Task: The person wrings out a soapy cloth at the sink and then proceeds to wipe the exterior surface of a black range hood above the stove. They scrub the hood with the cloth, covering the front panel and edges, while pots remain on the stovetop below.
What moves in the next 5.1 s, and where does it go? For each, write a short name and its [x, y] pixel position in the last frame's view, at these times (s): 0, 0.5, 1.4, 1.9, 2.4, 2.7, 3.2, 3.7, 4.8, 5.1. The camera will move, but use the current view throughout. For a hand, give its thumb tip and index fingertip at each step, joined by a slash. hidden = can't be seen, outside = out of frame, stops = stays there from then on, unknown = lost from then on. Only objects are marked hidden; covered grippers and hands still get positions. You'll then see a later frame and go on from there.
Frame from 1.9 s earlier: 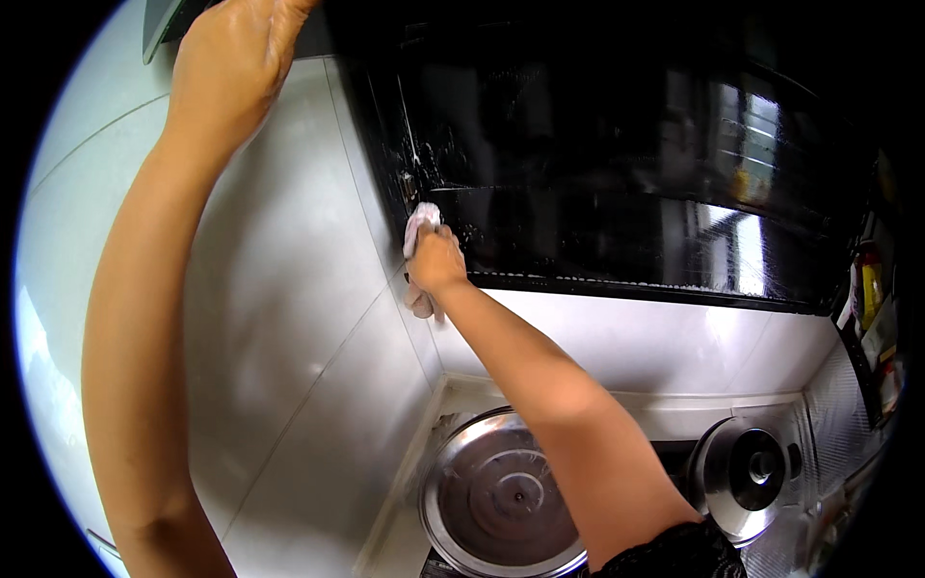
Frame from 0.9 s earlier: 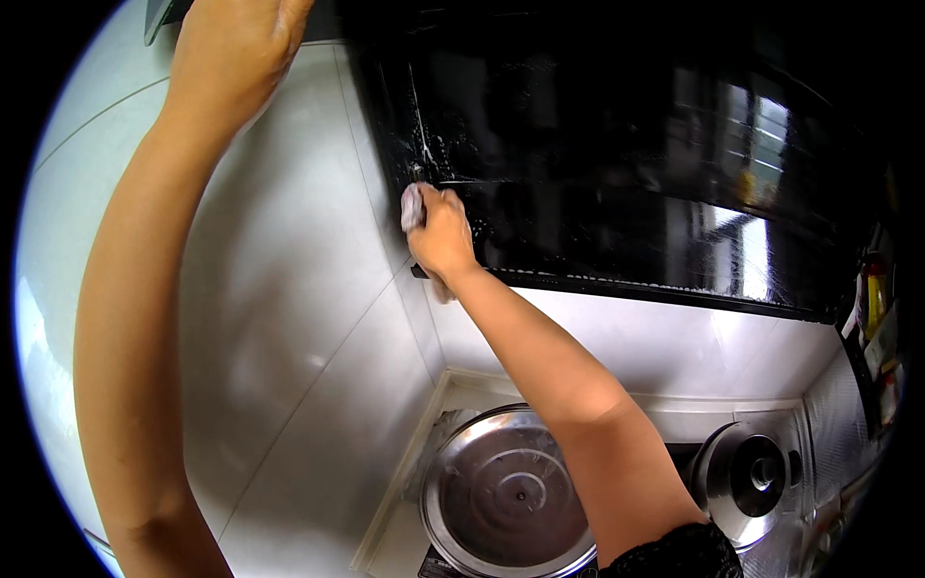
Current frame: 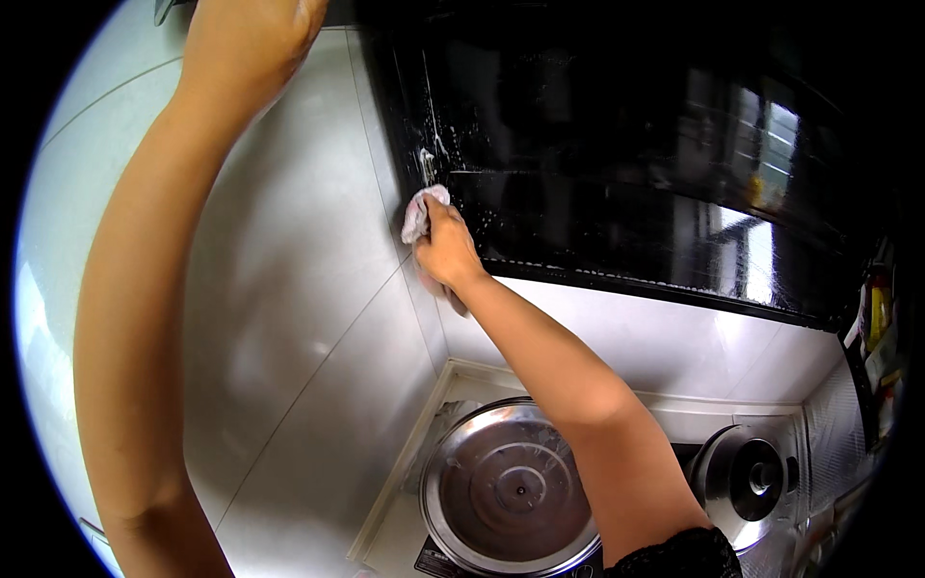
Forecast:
white and pink cloth: [419, 214] [410, 243] [715, 284] [734, 321] [684, 361] [671, 399] [671, 406] [710, 354] [792, 335] [657, 316]
black glass range hood front panel: [578, 17] [574, 22] [650, 101] [656, 151] [651, 132] stops
left hand: outside outside [388, 146]/[397, 88] [464, 214]/[494, 154] [553, 343]/[552, 307] [564, 385]/[566, 367] [586, 349]/[585, 344] [630, 312]/[608, 303] [517, 261]/[532, 279] [519, 269]/[532, 279]
right hand: [425, 234]/[428, 190] [413, 261]/[413, 223] [741, 278]/[736, 240] [761, 310]/[773, 295] [691, 360]/[715, 334] [671, 401]/[696, 360] [658, 421]/[677, 383] [726, 345]/[746, 315] [827, 336]/[819, 307] [719, 310]/[705, 288]

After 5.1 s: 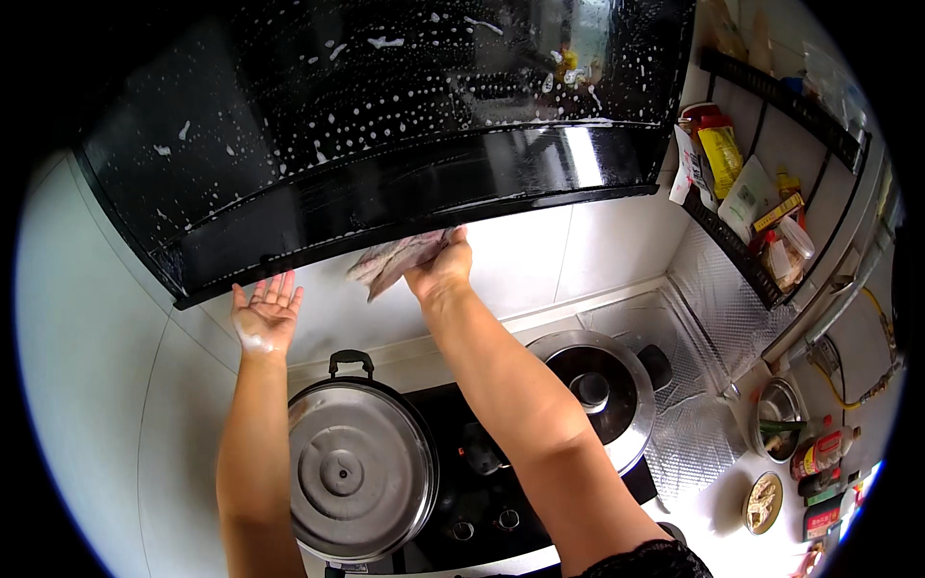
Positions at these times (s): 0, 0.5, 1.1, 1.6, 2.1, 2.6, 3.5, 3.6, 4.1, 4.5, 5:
white and pink cloth: [393, 260] [580, 219] [214, 314] [345, 268] [188, 319] [335, 271] [203, 291] [214, 298] [403, 233] [212, 286] [312, 251]
left hand: [233, 281]/[266, 278] [232, 315]/[267, 302] [183, 375]/[213, 360] [218, 354]/[256, 338] [193, 403]/[224, 387] [208, 377]/[241, 361] [211, 397]/[240, 381] [216, 393]/[245, 378] [226, 381]/[257, 365] [203, 414]/[235, 397] [221, 397]/[256, 381]
right hand: [469, 223]/[443, 207] [618, 192]/[619, 182] [251, 276]/[245, 271] [371, 237]/[369, 229] [201, 294]/[207, 294] [354, 255]/[351, 245] [210, 326]/[205, 314] [216, 317]/[208, 316] [414, 265]/[392, 257] [229, 315]/[214, 307] [332, 279]/[314, 272]

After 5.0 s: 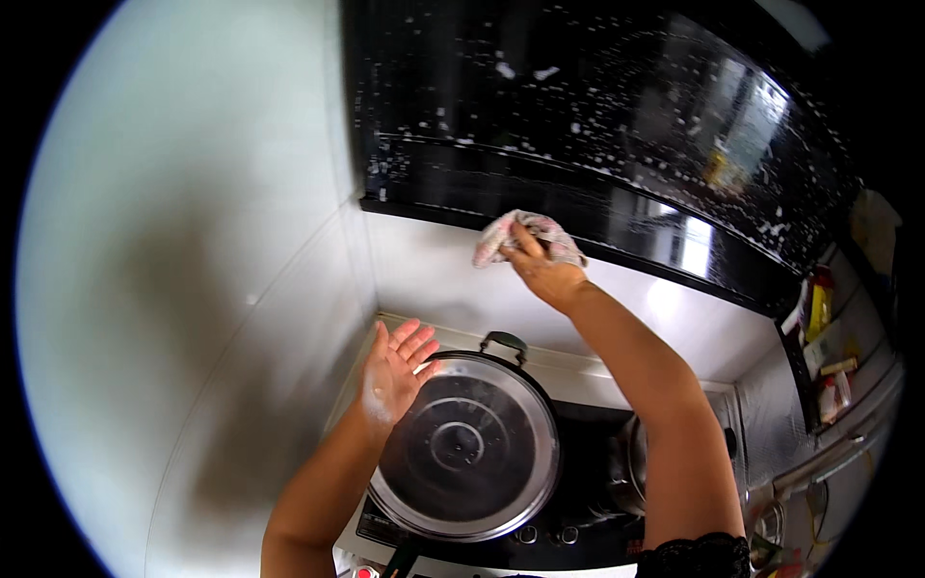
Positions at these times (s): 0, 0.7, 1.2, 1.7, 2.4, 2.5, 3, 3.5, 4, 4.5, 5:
white and pink cloth: [526, 234] [576, 255] [501, 285] [471, 267] [368, 163] [360, 71] [393, 97] [371, 62] [377, 105] [374, 6] [377, 78]
left hand: [379, 322]/[417, 324] [601, 464]/[629, 458] [517, 379]/[524, 353] [465, 270]/[463, 252] [350, 169]/[338, 145] [334, 80]/[318, 58] [395, 91]/[361, 68] [367, 70]/[357, 32] [368, 123]/[358, 82] [363, 10]/outside [373, 89]/[370, 69]
right hand: [535, 268]/[515, 253] [585, 269]/[582, 221] [506, 295]/[513, 252] [485, 340]/[480, 287] [571, 305]/[567, 244] stops

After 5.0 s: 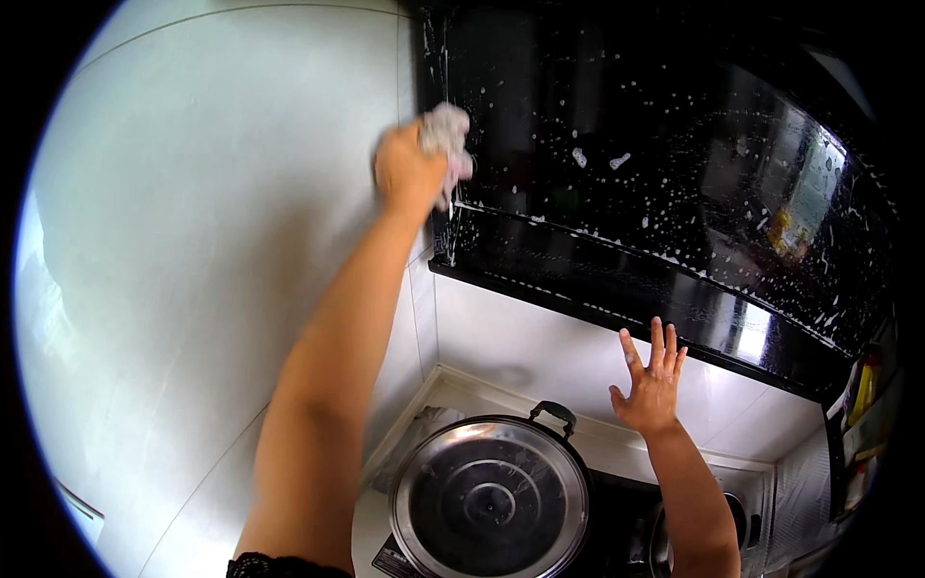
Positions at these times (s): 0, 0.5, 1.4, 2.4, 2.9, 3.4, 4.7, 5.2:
white and pink cloth: [448, 142] [440, 108] [449, 169] [452, 208] [446, 152] [453, 171] [448, 212] [453, 214]
left hand: [444, 153]/[441, 130] [433, 118]/[425, 86] [436, 178]/[433, 137] [433, 216]/[437, 164] [435, 164]/[431, 114] [433, 182]/[440, 129] [429, 227]/[428, 193] [437, 225]/[438, 197]

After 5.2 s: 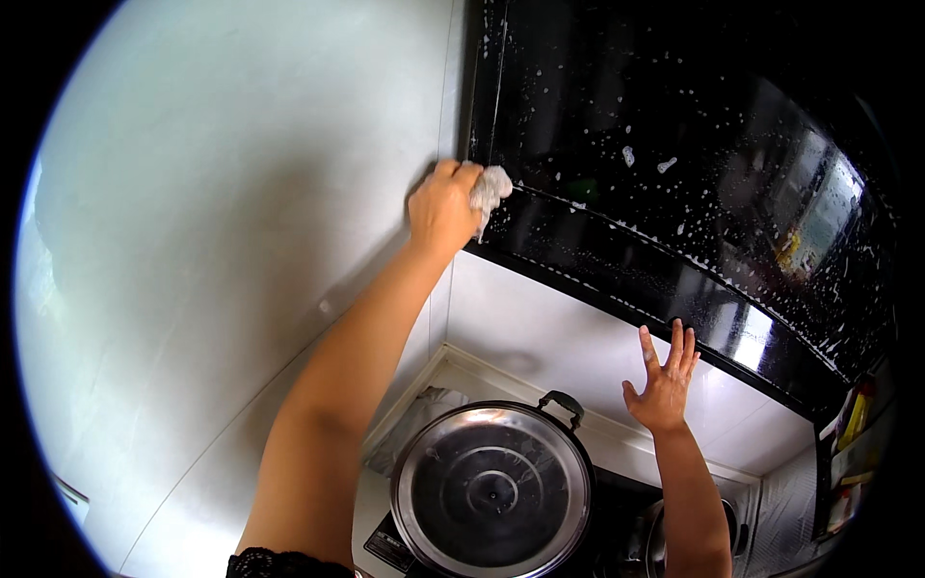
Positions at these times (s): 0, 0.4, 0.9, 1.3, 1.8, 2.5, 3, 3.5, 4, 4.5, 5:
white and pink cloth: [490, 192] [476, 152] [483, 150] [478, 221] [482, 259] [487, 247] [484, 238] [486, 225] [485, 246] [478, 251] [486, 229]
left hand: [471, 202]/[477, 173] [461, 167]/[455, 129] [465, 155]/[459, 125] [490, 233]/[459, 219] [473, 199]/[471, 209] [471, 192]/[470, 197] [472, 174]/[471, 182] [476, 168]/[475, 171] [470, 185]/[470, 189] [467, 194]/[465, 197] [476, 156]/[472, 166]

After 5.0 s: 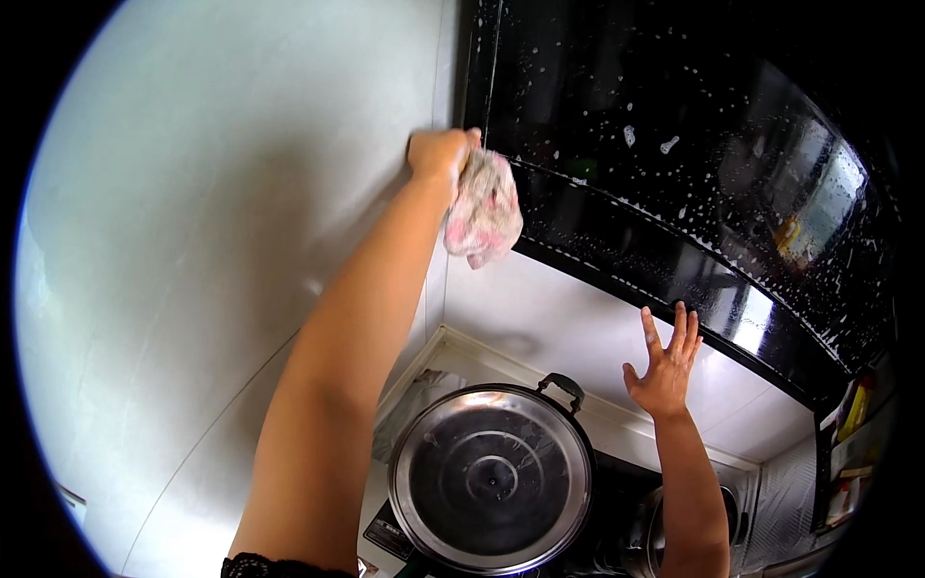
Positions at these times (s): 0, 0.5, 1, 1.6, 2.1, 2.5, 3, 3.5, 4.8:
white and pink cloth: [484, 207] [483, 207] [485, 206] [480, 224] [475, 220] [476, 228] [478, 222] [481, 226] [486, 229]
left hand: [474, 132]/[470, 142] [469, 135]/[468, 140] [459, 136]/[459, 140] [456, 162]/[457, 165] [455, 153]/[456, 155] [455, 165]/[456, 168] [459, 157]/[459, 160] [455, 167]/[457, 164] [468, 170]/[469, 169]

